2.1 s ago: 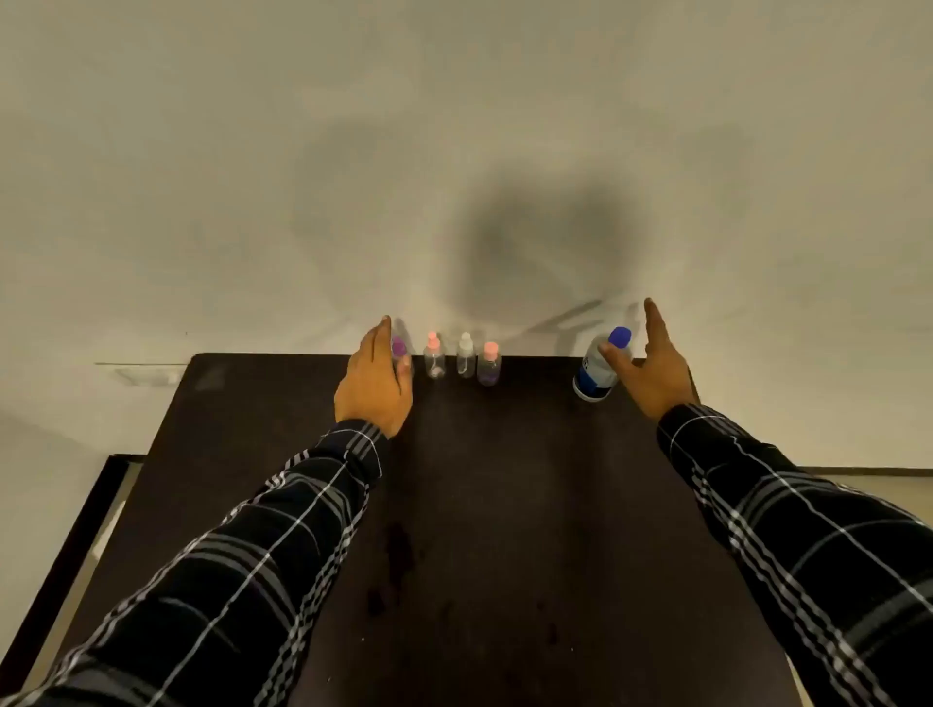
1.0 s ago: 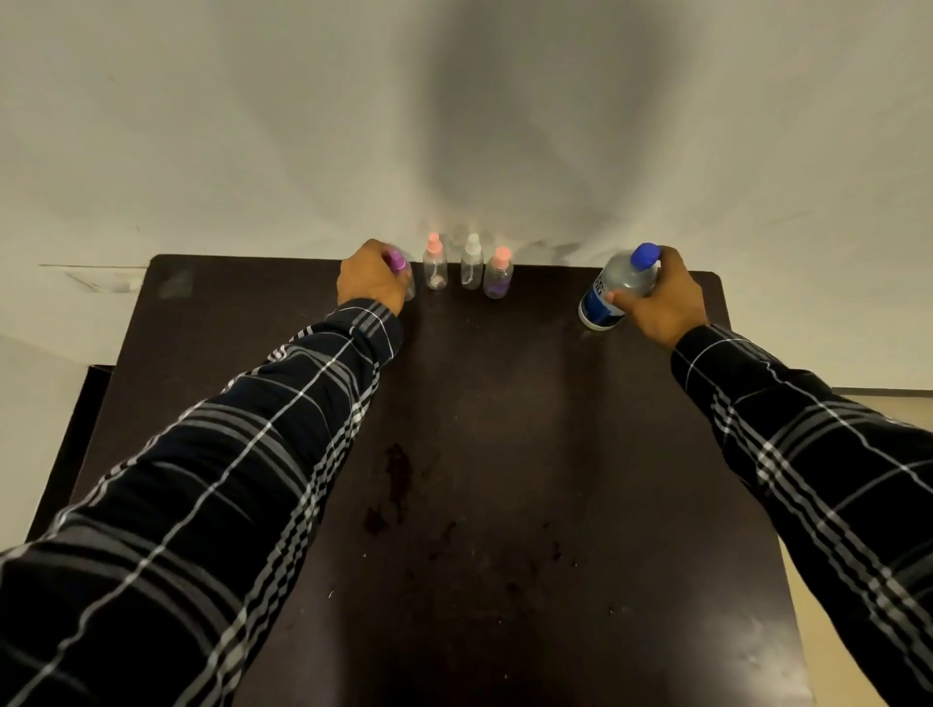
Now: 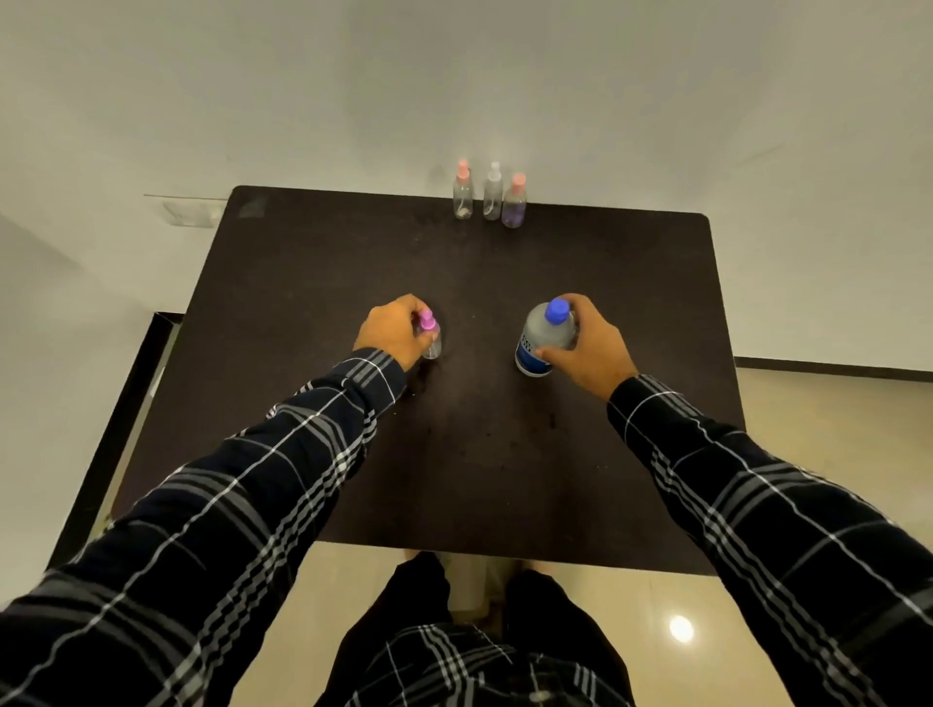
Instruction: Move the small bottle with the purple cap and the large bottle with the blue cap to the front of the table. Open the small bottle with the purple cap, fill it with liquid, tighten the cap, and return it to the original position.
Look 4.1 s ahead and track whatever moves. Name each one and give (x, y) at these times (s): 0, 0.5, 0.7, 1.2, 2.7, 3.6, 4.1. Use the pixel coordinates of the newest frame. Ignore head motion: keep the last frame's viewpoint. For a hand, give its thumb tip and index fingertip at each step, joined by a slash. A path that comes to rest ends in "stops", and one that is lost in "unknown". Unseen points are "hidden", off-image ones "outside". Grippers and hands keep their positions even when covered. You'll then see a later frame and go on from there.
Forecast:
small clear bottle (purple-capped): (432, 343) (420, 381) (422, 379) (421, 384) (420, 422) (420, 432) (418, 434)
purple spray cap: (427, 321) (414, 358) (415, 356) (411, 363) (415, 396) (415, 415) (414, 417)
large clear bottle with blue label: (542, 341) (553, 375) (549, 372) (546, 374) (536, 431) stops
blue screw cap: (558, 311) (562, 341) (557, 338) (557, 334) (550, 398) stops
left hand: (432, 330)/(426, 319) (419, 370)/(412, 359) (422, 369)/(414, 357) (422, 376)/(417, 366) (423, 409)/(423, 398) (424, 427)/(418, 415) (423, 431)/(417, 415)
right hand: (537, 351)/(554, 306) (544, 385)/(561, 335) (541, 383)/(558, 331) (538, 383)/(551, 327) (540, 449)/(580, 410) (411, 414)/(416, 402) (410, 421)/(412, 387)

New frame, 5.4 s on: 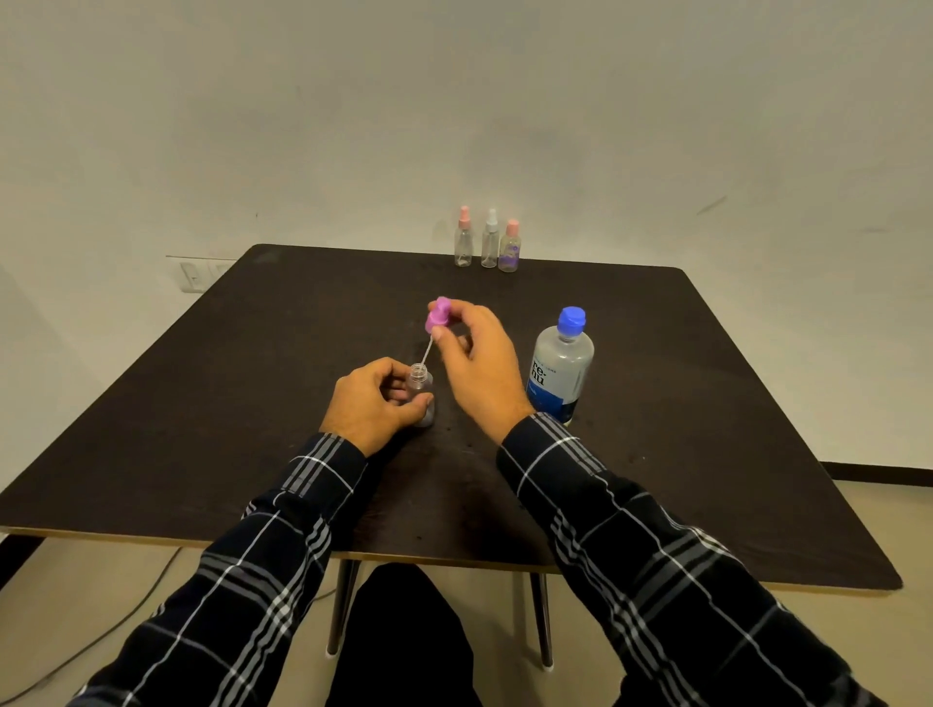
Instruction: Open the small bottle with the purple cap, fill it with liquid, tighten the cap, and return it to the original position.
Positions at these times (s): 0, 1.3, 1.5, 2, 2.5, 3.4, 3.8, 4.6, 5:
purple spray cap: (439, 315) (441, 440) stops
large clear bottle with blue label: (558, 373) (557, 371) (558, 365) (560, 372) (559, 373) (552, 376) (545, 370) (495, 365) (485, 370)
blue screw cap: (571, 321) (572, 320) (572, 319) (604, 296) (591, 426) (619, 416) stops
left hand: (428, 402)/(419, 382) (585, 404)/(526, 333) (578, 387)/(541, 332) (581, 387)/(545, 334) (581, 387)/(544, 335) (517, 373)/(503, 320) (425, 408)/(383, 363) (442, 403)/(432, 373) (442, 403)/(432, 374)
right hand: (441, 326)/(437, 303) (580, 335)/(595, 319) (559, 326)/(578, 315) (605, 305)/(602, 290) (580, 434)/(587, 418) (527, 400)/(582, 352) (511, 384)/(566, 341) (486, 400)/(501, 334) (483, 402)/(489, 339)

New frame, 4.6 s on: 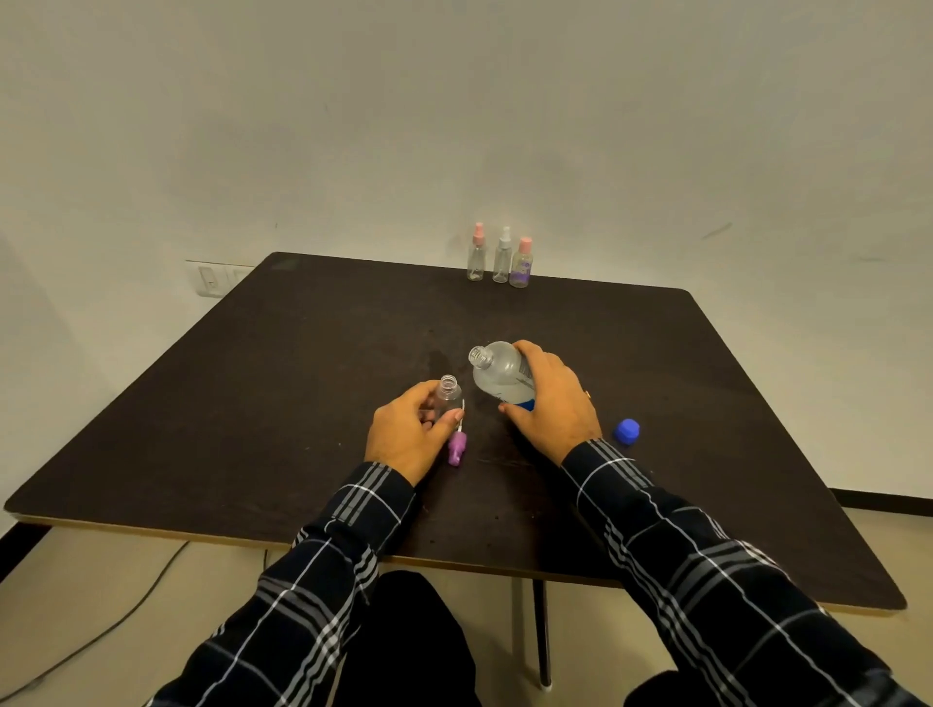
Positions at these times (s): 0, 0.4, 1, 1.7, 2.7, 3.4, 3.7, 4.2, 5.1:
right hand: (500, 409)/(515, 346) (496, 411)/(503, 351) (497, 407)/(500, 347) (508, 396)/(500, 339) (513, 391)/(499, 337) stops

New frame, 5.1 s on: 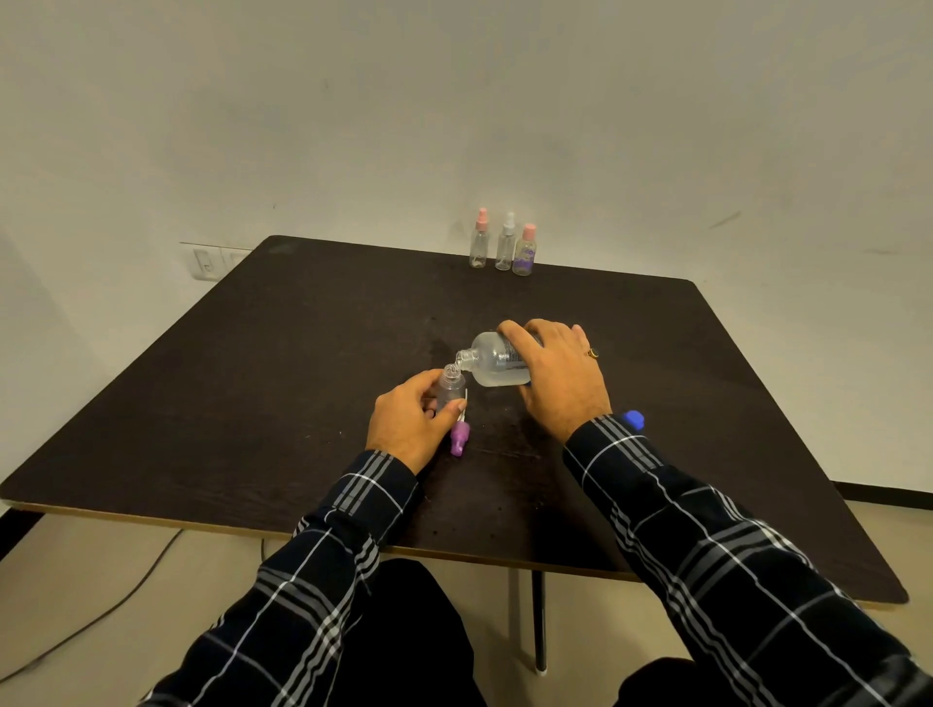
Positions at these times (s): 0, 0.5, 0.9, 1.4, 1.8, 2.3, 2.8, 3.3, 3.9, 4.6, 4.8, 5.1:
purple spray cap: (459, 437) (459, 437) (459, 437) (459, 437) (459, 437) (459, 437) (459, 437) (459, 437) (506, 379) (485, 360) (457, 365) (453, 360)
large clear bottle with blue label: (506, 360) (506, 359) (506, 359) (505, 358) (506, 358) (516, 365) (543, 368) (548, 360) stops
right hand: (520, 377)/(505, 322) (522, 376)/(505, 324) (521, 376)/(505, 322) (519, 375)/(504, 322) (520, 377)/(503, 323) (500, 397)/(521, 336) (513, 385)/(561, 336) (445, 466)/(462, 424) (512, 390)/(511, 373) (500, 381)/(489, 345) (458, 373)/(450, 350) (444, 365)/(456, 363)

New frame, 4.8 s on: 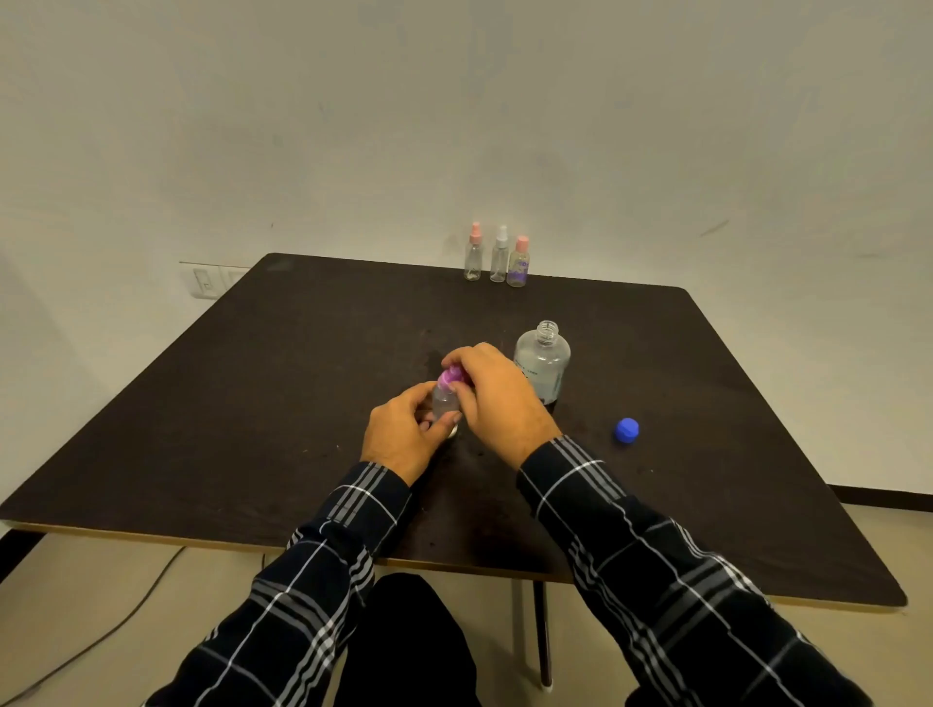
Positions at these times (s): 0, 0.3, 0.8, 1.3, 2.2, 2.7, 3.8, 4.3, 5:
small clear bottle (purple-capped): (446, 405) (444, 407) (444, 409) (444, 409) (447, 406) (460, 388) (452, 264) (453, 261) hidden
purple spray cap: (450, 378) (447, 372) (449, 375) (446, 375) (447, 377) (458, 361) (450, 246) (451, 238) hidden
left hand: (453, 415)/(442, 382) (453, 413)/(443, 386) (454, 414)/(446, 387) (449, 415)/(442, 380) (456, 417)/(446, 384) (465, 401)/(455, 368) (457, 270)/(442, 258) (456, 265)/(443, 250) (475, 231)/(459, 201)
right hand: (452, 385)/(444, 362) (438, 378)/(450, 375) (438, 384)/(455, 381) (435, 387)/(460, 381) (488, 427)/(494, 421) (515, 418)/(562, 377) (522, 402)/(549, 374) stops

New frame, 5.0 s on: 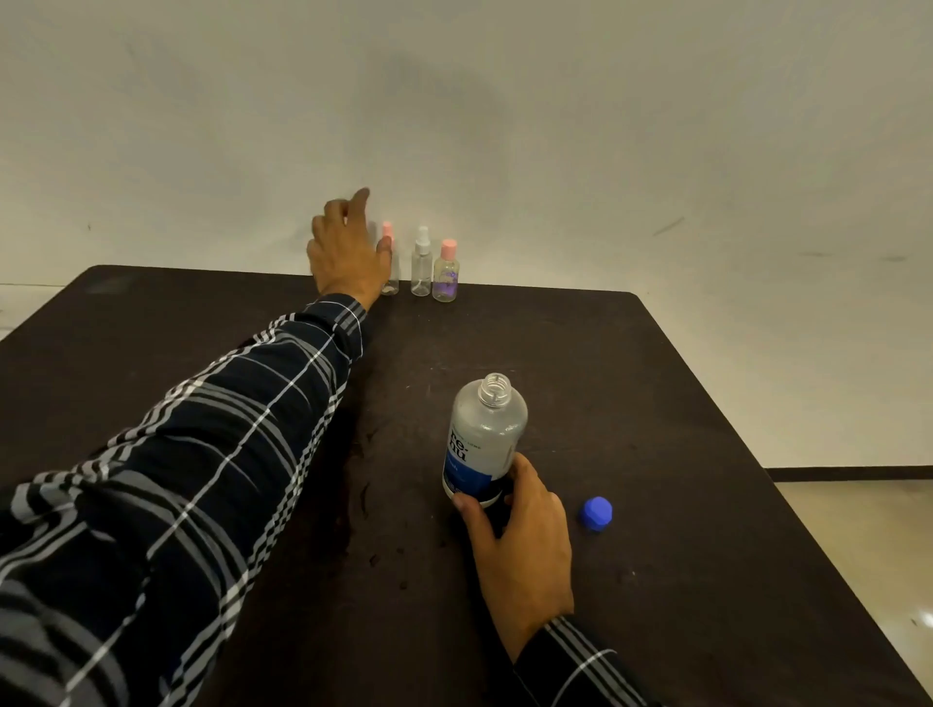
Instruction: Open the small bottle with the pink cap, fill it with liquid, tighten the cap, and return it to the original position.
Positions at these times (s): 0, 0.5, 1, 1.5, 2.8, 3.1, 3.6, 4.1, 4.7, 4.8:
small clear bottle (pink-capped): (391, 276) (395, 280) (382, 359) (375, 533) (368, 536) (366, 536) (368, 533) (370, 523) (368, 512) (369, 511)
pink spray cap: (388, 235) (383, 269) (378, 311) (387, 469) (374, 470) (372, 473) (377, 474) (380, 460) (556, 537) (557, 528)
left hand: (385, 235)/(360, 195) (388, 257)/(396, 215) (377, 310)/(395, 266) (390, 492)/(426, 428) (379, 539)/(364, 479) (384, 539)/(366, 479) (387, 536)/(368, 479) (381, 536)/(368, 482) (381, 522)/(361, 475) (381, 521)/(361, 476)
right hand: (458, 493)/(501, 442) (458, 492)/(501, 441) (460, 494)/(496, 450) (469, 526)/(518, 484) (358, 491)/(402, 425) (372, 495)/(374, 446) (377, 484)/(377, 455) (369, 474)/(371, 441) (535, 525)/(563, 502) (537, 519)/(558, 492)

